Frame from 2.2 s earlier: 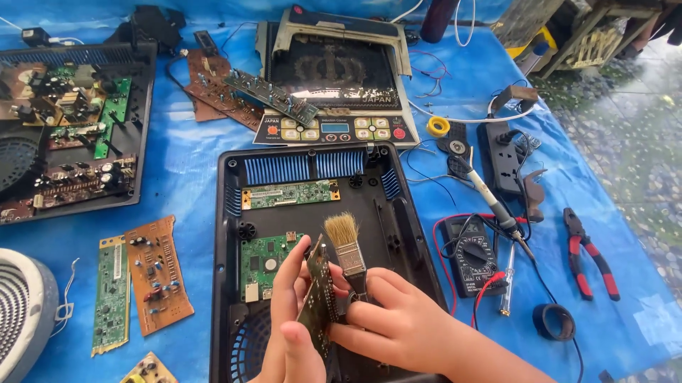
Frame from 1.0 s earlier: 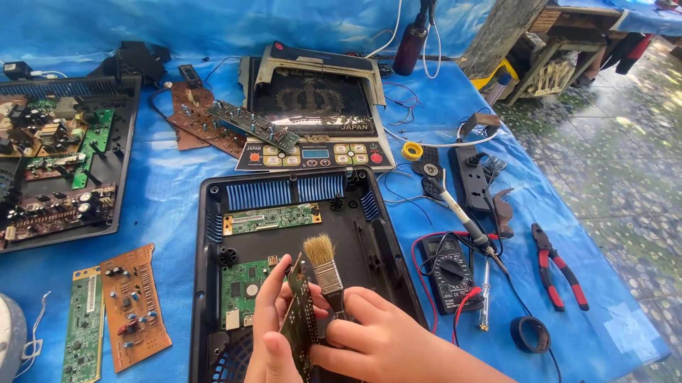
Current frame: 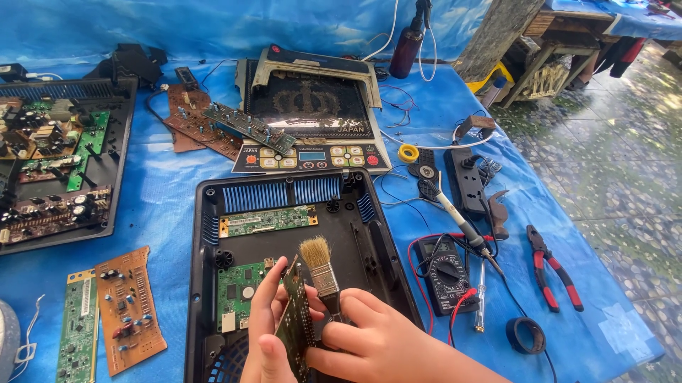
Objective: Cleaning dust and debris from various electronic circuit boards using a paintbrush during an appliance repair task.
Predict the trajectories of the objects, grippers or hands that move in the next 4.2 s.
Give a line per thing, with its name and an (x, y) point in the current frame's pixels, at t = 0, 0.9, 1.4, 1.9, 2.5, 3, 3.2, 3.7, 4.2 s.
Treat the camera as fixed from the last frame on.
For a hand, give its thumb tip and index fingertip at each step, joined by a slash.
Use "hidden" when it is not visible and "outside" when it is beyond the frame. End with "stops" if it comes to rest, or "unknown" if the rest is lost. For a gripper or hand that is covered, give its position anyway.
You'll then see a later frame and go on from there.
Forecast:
green circuit board: (296, 317) (295, 317) (294, 315) (296, 315) (293, 322) (273, 302) (276, 301) (283, 307) (278, 303)
paintbrush: (328, 289) (327, 290) (327, 288) (328, 290) (345, 285) (340, 335) (352, 325) (376, 301) (322, 318)
left hand: (264, 328)/(285, 264) (262, 332)/(285, 262) (261, 332)/(285, 263) (262, 327)/(285, 264) (251, 313)/(282, 253) (220, 262)/(277, 228) (233, 261)/(286, 226) (238, 267)/(296, 235) (234, 263)/(291, 237)
right hand: (310, 367)/(301, 356) (312, 361)/(305, 356) (311, 363)/(300, 353) (314, 361)/(302, 354) (360, 355)/(339, 336) (417, 318)/(367, 361) (402, 292)/(373, 341) (385, 293)/(387, 279) (336, 316)/(338, 310)

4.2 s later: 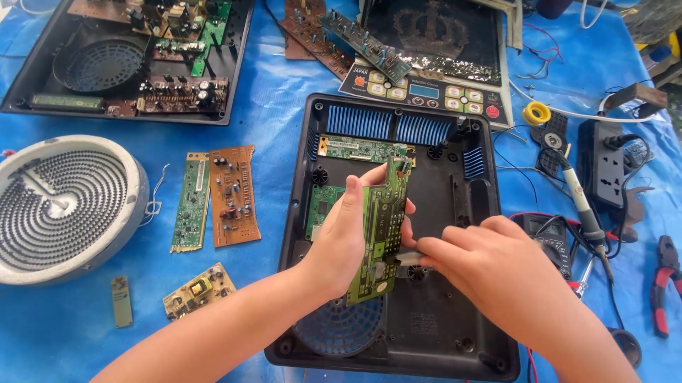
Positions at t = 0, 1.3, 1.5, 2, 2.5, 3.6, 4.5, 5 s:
green circuit board: (382, 231) (392, 241) (387, 236) (369, 224) (398, 234) (463, 312) (466, 314) (451, 305)
paintbrush: (418, 259) (408, 273) (429, 265) (430, 230) (455, 257) stops
clear tester screwdriver: (585, 277) (585, 277) (585, 277) (585, 277) (585, 277) outside (560, 361) (535, 350)
left hand: (354, 178)/(404, 169) (374, 182)/(417, 180) (364, 173)/(414, 177) (342, 170)/(380, 163) (389, 196)/(407, 179) outside/(483, 333) (478, 329)/(495, 310) (464, 319)/(468, 305)
right hand: (426, 262)/(430, 257) (401, 282)/(414, 270) (417, 271)/(428, 262) (443, 242)/(441, 226) (635, 271)/(625, 259) outside (561, 356)/(537, 375) (546, 326)/(533, 360)

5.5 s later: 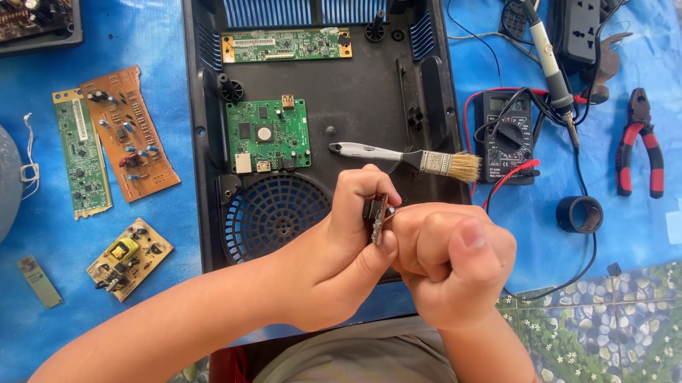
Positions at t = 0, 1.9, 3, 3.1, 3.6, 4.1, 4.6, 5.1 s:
green circuit board: (378, 217) (375, 215) (365, 212) (363, 212) (358, 213) (364, 216) (367, 226) (355, 213)
clear tester screwdriver: hidden (429, 250) hidden hidden hidden (457, 254) (466, 283) (596, 221)
left hand: (386, 241)/(395, 210) (378, 233)/(396, 207) (373, 231)/(388, 204) (370, 230)/(385, 202) (364, 233)/(383, 178) (372, 232)/(387, 200) (374, 244)/(382, 218) (360, 232)/(375, 208)
right hand: (463, 223)/(448, 272) (642, 320)/(543, 337) (460, 207)/(435, 265) (459, 195)/(433, 257) (448, 178)/(426, 242) (524, 222)/(481, 267) (630, 319)/(604, 330) (610, 220)/(623, 205)

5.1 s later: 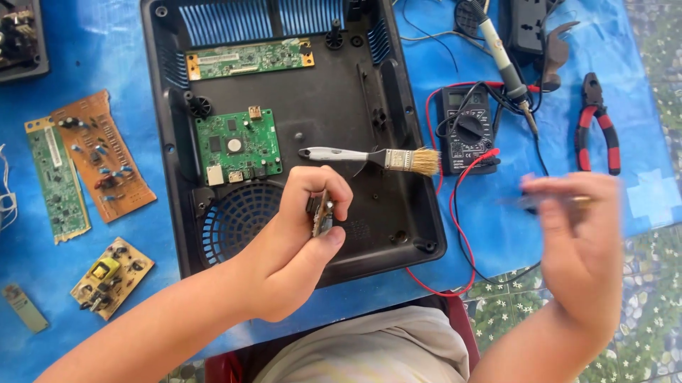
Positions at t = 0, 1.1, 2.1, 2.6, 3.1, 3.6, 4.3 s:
green circuit board: (321, 213) (320, 214) (320, 214) (320, 215) (323, 214) (323, 214) (325, 228)
clear tester screwdriver: (546, 202) (580, 151) (563, 158) stops
black tape roll: (543, 197) (543, 197) (543, 197) (531, 201) (527, 202) (576, 184) (607, 200)
left hand: (328, 231)/(339, 207) (325, 233)/(343, 212) (328, 233)/(344, 215) (328, 234)/(346, 215) (330, 233)/(346, 216) (332, 234)/(348, 218) (344, 263)/(351, 213)
right hand: (562, 199)/(572, 185) (590, 202)/(588, 179) (578, 192)/(566, 176) (535, 193)/(530, 181) (528, 192)/(525, 180) (547, 202)/(580, 165) (594, 189)/(626, 182)

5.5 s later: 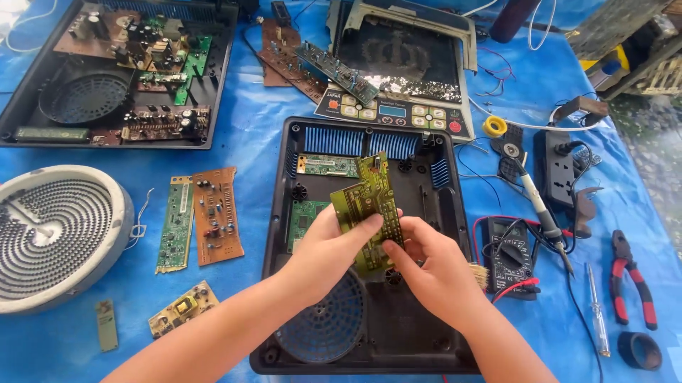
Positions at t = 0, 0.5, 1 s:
green circuit board: (369, 213) (344, 196) (347, 219)
paintbrush: (476, 276) (476, 276) (482, 211)
left hand: (381, 216)/(391, 206) (353, 201)/(368, 183) (334, 188)/(369, 210)
right hand: (387, 246)/(383, 227) (413, 224)/(417, 210) (457, 213)/(470, 204)

